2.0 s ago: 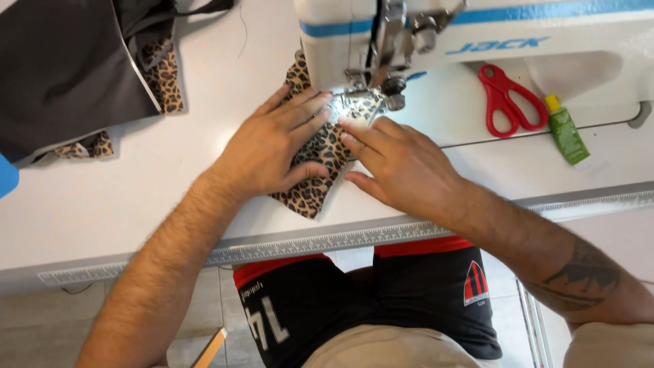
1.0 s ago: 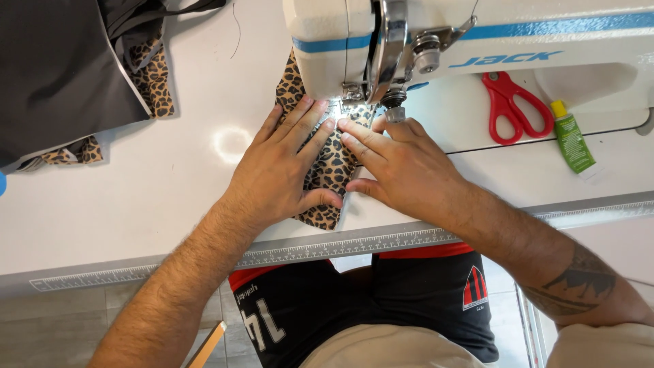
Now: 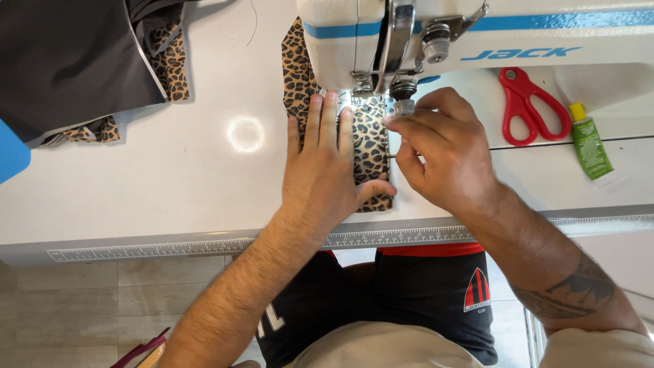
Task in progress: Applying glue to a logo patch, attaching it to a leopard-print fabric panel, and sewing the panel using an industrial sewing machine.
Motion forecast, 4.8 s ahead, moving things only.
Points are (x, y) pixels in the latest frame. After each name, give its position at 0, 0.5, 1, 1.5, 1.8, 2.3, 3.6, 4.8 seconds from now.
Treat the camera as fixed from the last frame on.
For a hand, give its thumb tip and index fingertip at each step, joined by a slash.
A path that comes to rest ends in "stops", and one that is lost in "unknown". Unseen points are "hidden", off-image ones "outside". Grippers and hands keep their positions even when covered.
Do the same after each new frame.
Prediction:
leopard-print panel with round logo patch: (347, 114) (346, 114) (345, 109) (343, 103) (343, 104) (339, 102) (338, 101) (333, 101)
left hand: (398, 191)/(345, 107) (370, 174)/(332, 95) (349, 204)/(345, 110) (375, 211)/(347, 109) (393, 211)/(347, 107) (352, 182)/(336, 104) (390, 206)/(343, 108) (391, 202)/(344, 104)
right hand: (406, 130)/(388, 120) (392, 137)/(378, 129) (391, 136)/(379, 128) (391, 137)/(377, 131) (394, 135)/(378, 131) (393, 135)/(380, 129) (400, 133)/(393, 116) (399, 130)/(397, 113)

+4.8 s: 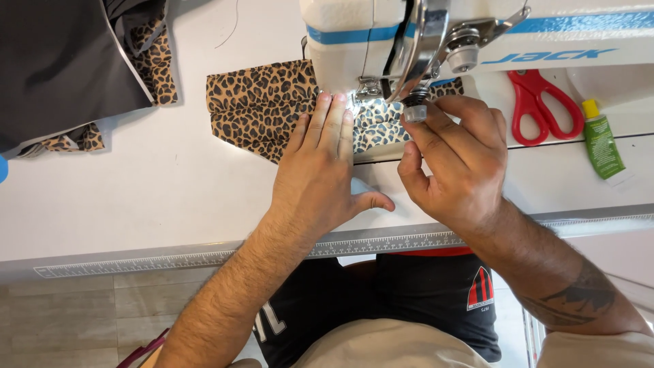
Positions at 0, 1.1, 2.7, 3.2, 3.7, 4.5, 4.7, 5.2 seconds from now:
leopard-print panel with round logo patch: (337, 106) (336, 108) (337, 121) (319, 206) (294, 232) (321, 197) (317, 203) (329, 192)
red-handled scissors: (532, 92) (532, 92) (532, 92) (532, 92) (532, 92) (534, 97) (556, 168) (457, 227)
left hand: (398, 208)/(347, 106) (398, 194)/(346, 100) (344, 169)/(351, 154) (329, 254)/(335, 239) outside/(97, 297) (327, 173)/(337, 170) (336, 180)/(333, 179) (344, 173)/(346, 174)

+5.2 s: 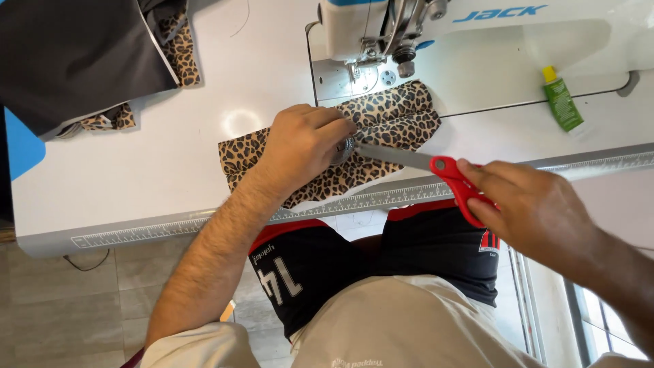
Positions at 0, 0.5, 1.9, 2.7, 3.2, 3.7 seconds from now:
leopard-print panel with round logo patch: (337, 148) (333, 154) (288, 135) (283, 151) (274, 152) (305, 162)
red-handled scissors: (446, 169) (440, 152) (462, 214) (363, 193) (404, 181) (491, 96)
left hand: (349, 130)/(352, 129) (336, 130)/(350, 136) (307, 138)/(310, 151) (292, 172)/(295, 192) (288, 168)/(293, 182) (355, 182)/(326, 153)
right hand: (473, 199)/(463, 162) (477, 182)/(465, 148) (475, 248)/(458, 210) (368, 224)/(358, 196) (411, 213)/(408, 178) (507, 134)/(514, 102)

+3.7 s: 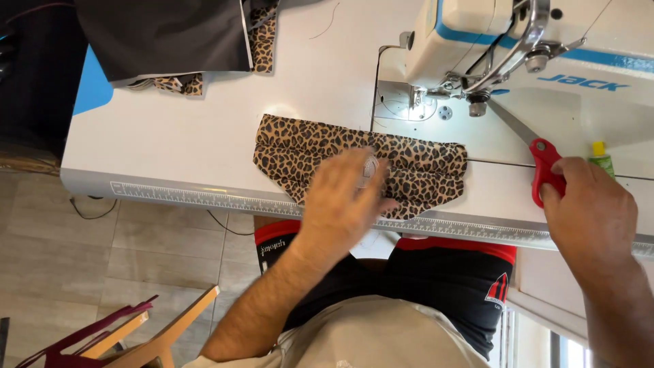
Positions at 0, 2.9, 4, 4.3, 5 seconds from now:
leopard-print panel with round logo patch: (360, 168) (335, 154) (357, 223) (356, 192) (344, 194)
red-handled scissors: (542, 153) hidden (549, 136) stops
black zipper strip with attached leopard-print panel: hidden outside (259, 227) (339, 115) (370, 90)
left hand: (400, 198)/(387, 164) outside (240, 202)/(151, 204) unknown
right hand: (547, 193)/(562, 164) (369, 181)/(364, 168) (313, 299)/(315, 316) (358, 231)/(341, 238) (391, 237)/(374, 238)

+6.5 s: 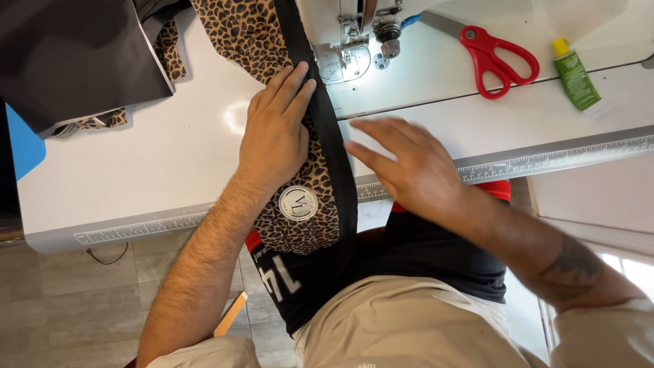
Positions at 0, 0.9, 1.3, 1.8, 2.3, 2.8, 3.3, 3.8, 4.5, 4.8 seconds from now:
leopard-print panel with round logo patch: (298, 189) (317, 180) (315, 183) (314, 185) (316, 183) (334, 171) (329, 167) stops
black zipper strip with attached leopard-print panel: (309, 77) (304, 62) (304, 68) (306, 66) (308, 63) (324, 62) (334, 65) (335, 65) (339, 64) (342, 67)
left hand: (291, 121)/(311, 83) (302, 120)/(311, 82) (301, 120)/(312, 82) (303, 119)/(313, 80) (305, 116)/(314, 76) (317, 106)/(321, 67) (315, 102)/(328, 62) (332, 93)/(327, 51) (331, 85)/(329, 45) (332, 83)/(328, 43)
right hand: (374, 158)/(349, 147) (361, 98)/(360, 98) (382, 84)/(392, 85) (381, 50)/(383, 30) outside/(457, 0) (367, 123)/(351, 111) (360, 141)/(345, 113) (359, 141)/(345, 110) (361, 135)/(347, 101) (364, 131)/(349, 106)

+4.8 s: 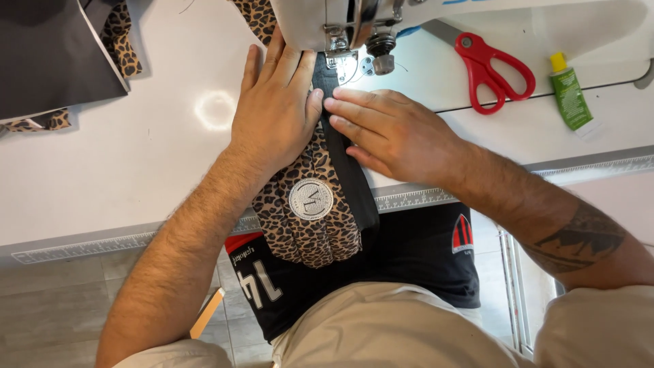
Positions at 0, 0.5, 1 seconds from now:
left hand: (314, 90)/(310, 44) (327, 147)/(337, 114) (338, 159)/(344, 153)
right hand: (349, 145)/(332, 119) (358, 127)/(351, 120) (351, 146)/(344, 135)

